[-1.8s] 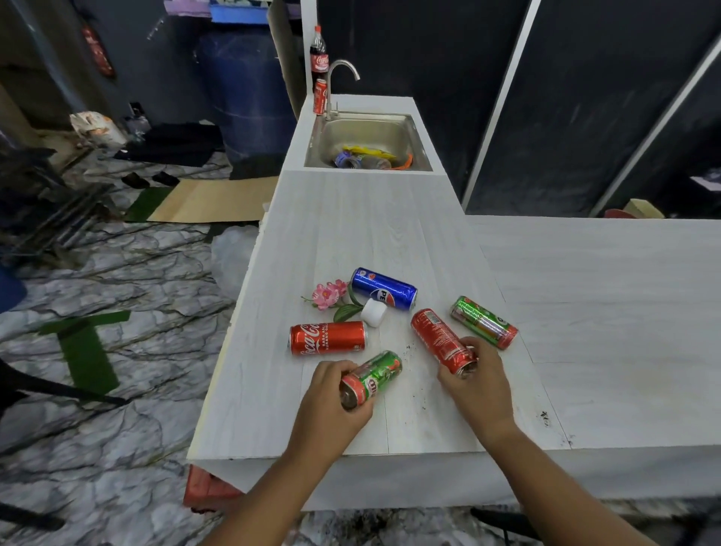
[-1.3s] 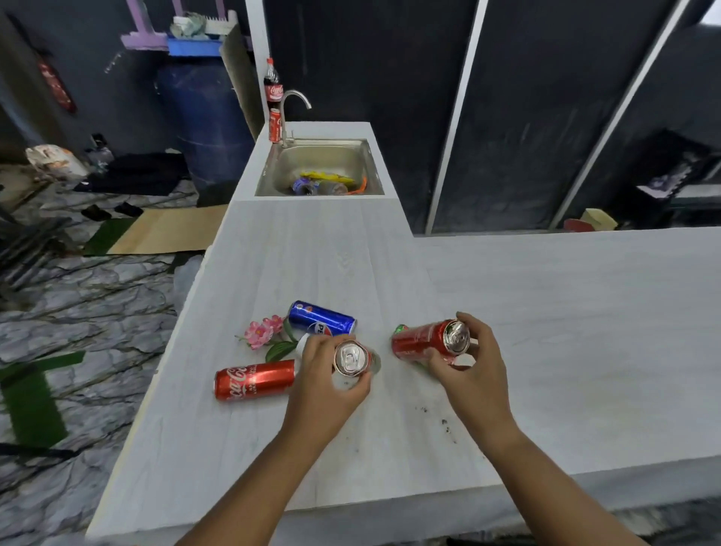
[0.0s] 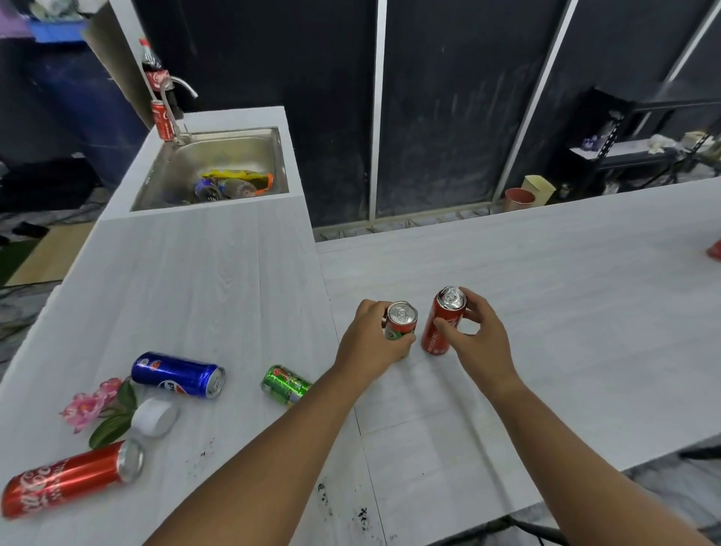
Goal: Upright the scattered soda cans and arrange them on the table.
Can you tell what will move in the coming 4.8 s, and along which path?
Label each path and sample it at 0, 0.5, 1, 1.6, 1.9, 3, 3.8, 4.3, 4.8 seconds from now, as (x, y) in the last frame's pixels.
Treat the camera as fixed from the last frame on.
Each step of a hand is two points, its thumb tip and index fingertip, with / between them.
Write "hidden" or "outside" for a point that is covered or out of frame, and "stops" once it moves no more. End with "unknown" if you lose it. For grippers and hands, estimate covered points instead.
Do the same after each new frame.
green and red soda can: (286, 385) (286, 385) (294, 394) (303, 396) (303, 396) (317, 396) (455, 381) (463, 370) (463, 369)
red Coca-Cola can: (72, 478) (72, 478) (71, 476) (98, 467) (92, 470) (126, 443) (375, 377) (410, 366) (406, 373)
left hand: (415, 337)/(396, 309) (288, 388)/(270, 355) (133, 469)/(107, 428) (90, 501)/(72, 444) (80, 508)/(63, 453) (140, 464)/(92, 408) (397, 399)/(376, 339) (435, 395)/(403, 328) (374, 424)/(346, 373)
right hand: (439, 323)/(458, 291) (414, 380)/(432, 358) (295, 429)/(312, 386) (305, 434)/(313, 393) (305, 431)/(314, 392) (313, 420)/(327, 382) (448, 385)/(476, 357) (456, 374)/(485, 342) (435, 429)/(462, 413)

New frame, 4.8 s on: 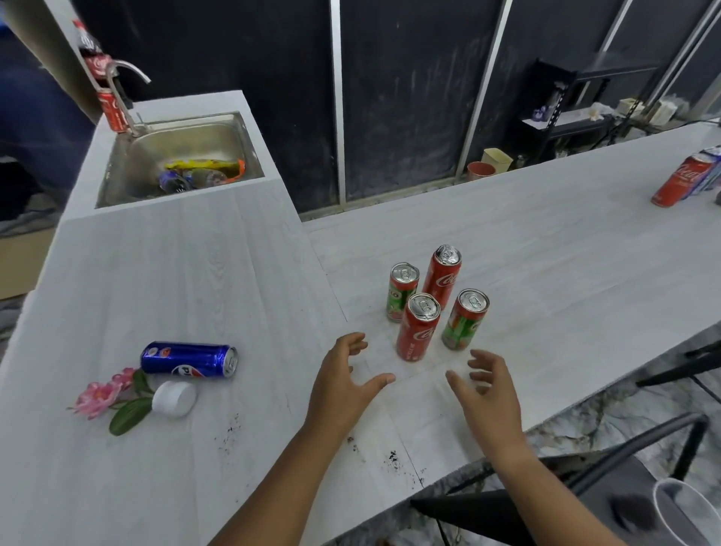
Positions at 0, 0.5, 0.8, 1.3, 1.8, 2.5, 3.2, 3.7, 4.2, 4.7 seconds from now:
blue Pepsi can: (188, 360) (188, 360) (188, 360) (196, 355) (268, 341) (437, 372) (497, 362) stops
left hand: (396, 374)/(364, 333) (253, 423)/(228, 397) (149, 472)/(131, 454) (141, 474)/(129, 464) (179, 459)/(167, 444) (358, 387)/(352, 367) (390, 388)/(387, 366) (326, 411)/(324, 395) (189, 455)/(188, 438) (127, 460)/(127, 445)
right hand: (449, 373)/(472, 354) (326, 394)/(336, 374) (232, 387)/(241, 355) (213, 379)/(227, 344) (265, 355)/(280, 316) (439, 384)/(468, 347) (492, 369)/(524, 334) (432, 436)/(454, 405) (294, 435)/(305, 399) (151, 408)/(157, 372)

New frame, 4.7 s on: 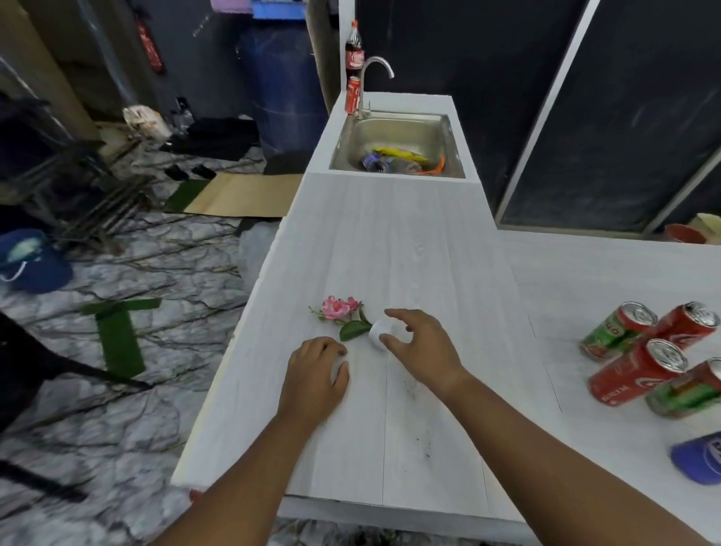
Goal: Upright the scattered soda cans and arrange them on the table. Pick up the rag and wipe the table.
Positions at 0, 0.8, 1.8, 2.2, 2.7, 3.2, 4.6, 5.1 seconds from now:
pink flower in white pot: (358, 321) (430, 305) (555, 325) stops
left hand: (342, 365)/(342, 354) (343, 364)/(344, 355) (428, 352)/(428, 343) (471, 360)/(474, 348) (503, 393)/(509, 383) outside outside outside
right hand: (380, 335)/(385, 310) (436, 328)/(443, 318) (543, 340)/(553, 336) (546, 361)/(568, 353) (591, 441)/(601, 426) outside outside outside

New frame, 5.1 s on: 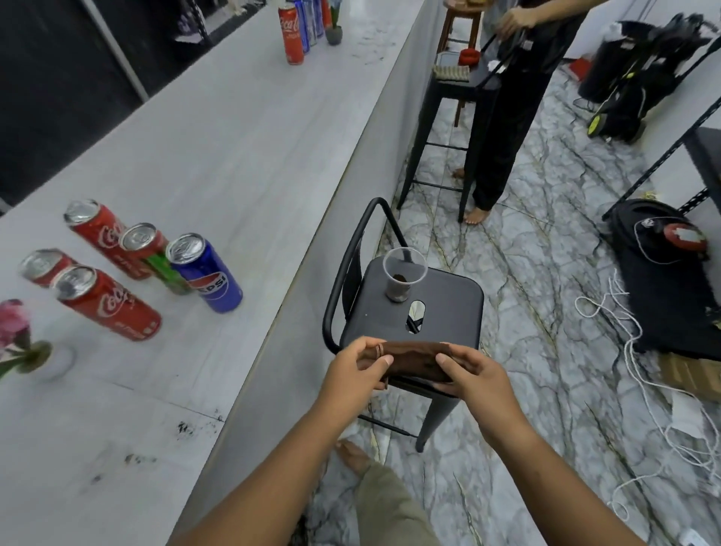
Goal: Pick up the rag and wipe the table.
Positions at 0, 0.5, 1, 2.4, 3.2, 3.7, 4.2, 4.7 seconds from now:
brown rag: (413, 360) (277, 395) (62, 517) outside outside outside outside outside
left hand: (387, 359)/(389, 350) (238, 411)/(235, 402) outside outside outside outside outside outside
right hand: (440, 359)/(436, 350) (301, 377)/(291, 372) (91, 472)/(86, 458) outside outside outside outside outside

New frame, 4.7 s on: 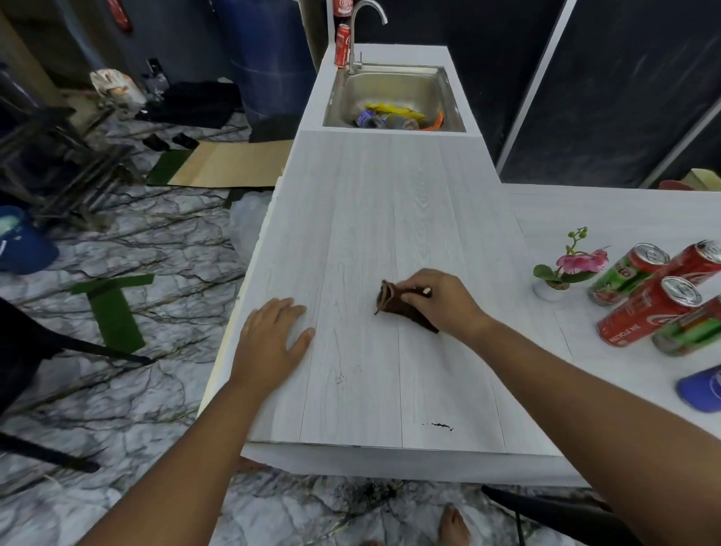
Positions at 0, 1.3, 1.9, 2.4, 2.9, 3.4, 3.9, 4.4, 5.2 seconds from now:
brown rag: (402, 305) (373, 351) (341, 279) (330, 364) (324, 442) (336, 370) (398, 368) (515, 332) (533, 401)
left hand: (308, 332)/(300, 313) (298, 335)/(288, 308) (295, 331)/(284, 305) (283, 335)/(280, 311) (285, 362)/(279, 334) (286, 361)/(280, 335) (295, 362)/(284, 336) (360, 365)/(342, 336) (359, 364)/(338, 333)
right hand: (405, 294)/(396, 287) (379, 347)/(368, 338) (347, 276)/(339, 270) (339, 367)/(328, 357) (333, 437)/(320, 427) (345, 374)/(334, 363) (403, 358)/(393, 348) (522, 324)/(512, 315) (542, 388)/(530, 381)

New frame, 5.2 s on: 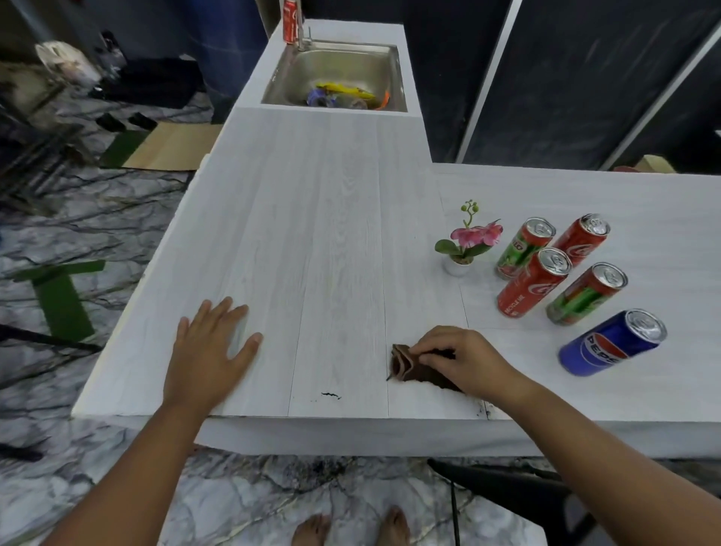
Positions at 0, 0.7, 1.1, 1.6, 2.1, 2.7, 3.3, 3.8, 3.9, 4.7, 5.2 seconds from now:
brown rag: (418, 367) (494, 354) (476, 380) (387, 380) (462, 376) (388, 367) (410, 356) (406, 354) (441, 340) (415, 365) (392, 387)
right hand: (428, 355)/(416, 348) (503, 348)/(496, 335) (486, 374)/(483, 361) (400, 369)/(397, 357) (472, 369)/(472, 358) (399, 356)/(397, 345) (409, 346)/(416, 328) (413, 338)/(415, 322) (444, 325)/(447, 310) (417, 350)/(417, 334) (389, 378)/(391, 359)

